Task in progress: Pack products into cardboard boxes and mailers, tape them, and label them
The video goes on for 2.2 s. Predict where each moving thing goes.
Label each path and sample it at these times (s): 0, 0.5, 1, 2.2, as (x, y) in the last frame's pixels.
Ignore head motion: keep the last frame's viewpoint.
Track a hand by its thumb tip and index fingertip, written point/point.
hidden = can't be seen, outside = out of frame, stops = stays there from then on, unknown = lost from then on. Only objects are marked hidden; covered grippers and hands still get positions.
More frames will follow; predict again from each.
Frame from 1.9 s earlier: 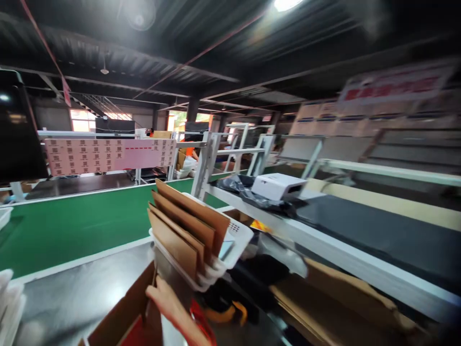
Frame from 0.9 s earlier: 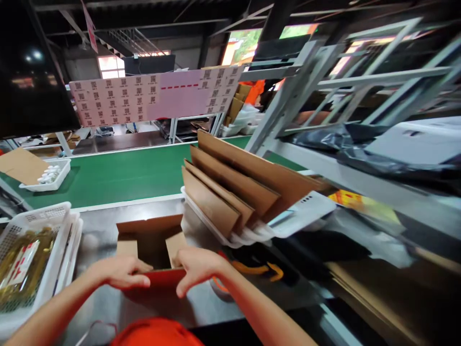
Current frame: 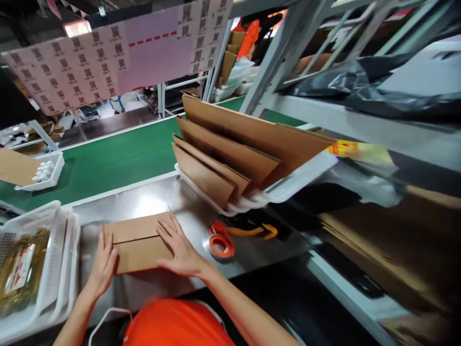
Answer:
small brown cardboard box: (138, 244) (145, 244) (143, 251) (135, 261)
orange tape dispenser: (220, 242) (213, 242) (165, 230) (131, 250)
left hand: (111, 246)/(110, 228) (118, 244)/(120, 226) (116, 248)/(123, 232) (97, 238)/(100, 242)
right hand: (156, 265)/(152, 227) (217, 244)/(220, 238) (185, 232)/(171, 213) (157, 251)/(138, 239)

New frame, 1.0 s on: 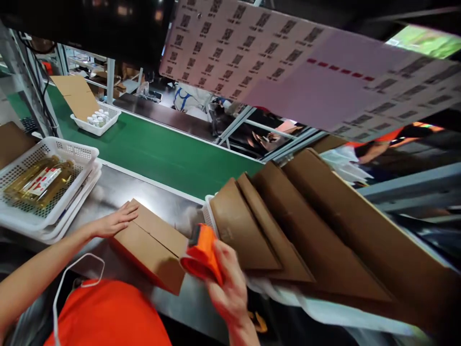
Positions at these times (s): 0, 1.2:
small brown cardboard box: (150, 245) (141, 248)
orange tape dispenser: (202, 255) (155, 243)
left hand: (129, 225)/(141, 215) (117, 203)/(118, 208)
right hand: (205, 265)/(209, 241) (168, 258)/(154, 234)

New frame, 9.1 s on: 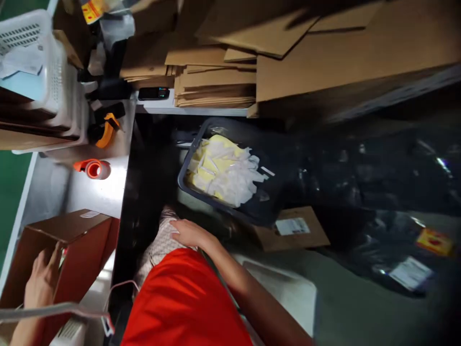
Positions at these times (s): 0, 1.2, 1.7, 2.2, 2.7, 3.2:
bubble wrap sheet: hidden (124, 182) (131, 187) (151, 202) (259, 203) (205, 222)

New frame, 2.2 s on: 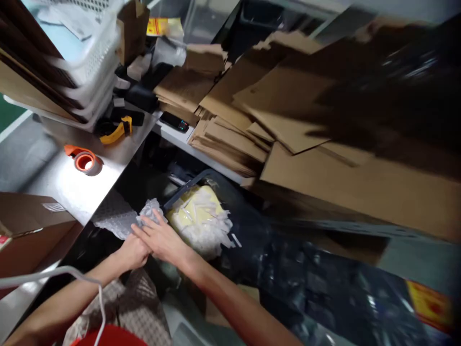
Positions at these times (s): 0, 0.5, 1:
bubble wrap sheet: (126, 216) (251, 286) (183, 277)
left hand: (150, 251)/(155, 247) (115, 219)/(116, 226) (91, 204)/(96, 205)
right hand: (146, 241)/(133, 227) (287, 236)/(281, 237) (199, 237)/(202, 229)

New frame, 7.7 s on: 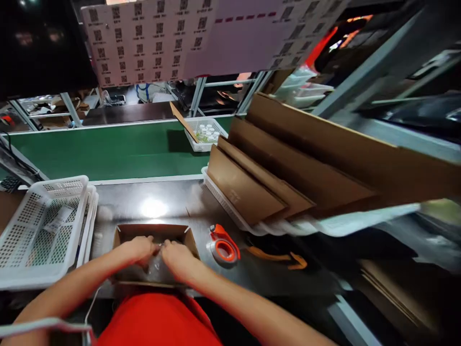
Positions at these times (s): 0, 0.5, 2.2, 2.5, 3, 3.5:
small brown cardboard box: (155, 253) (154, 258) (162, 259) (155, 262) (147, 267) (149, 271)
orange tape dispenser: (224, 246) (224, 246) (210, 247) (175, 250) (169, 254) (171, 255)
left hand: (146, 272)/(155, 255) (156, 297)/(148, 263) (138, 250)/(144, 247) (136, 250)/(141, 247) (144, 242)/(151, 248) (122, 234)/(126, 242)
right hand: (165, 259)/(163, 255) (164, 313)/(171, 261) (216, 247)/(209, 246) (189, 257)/(173, 241) (185, 261)/(165, 248) (183, 265)/(165, 250)

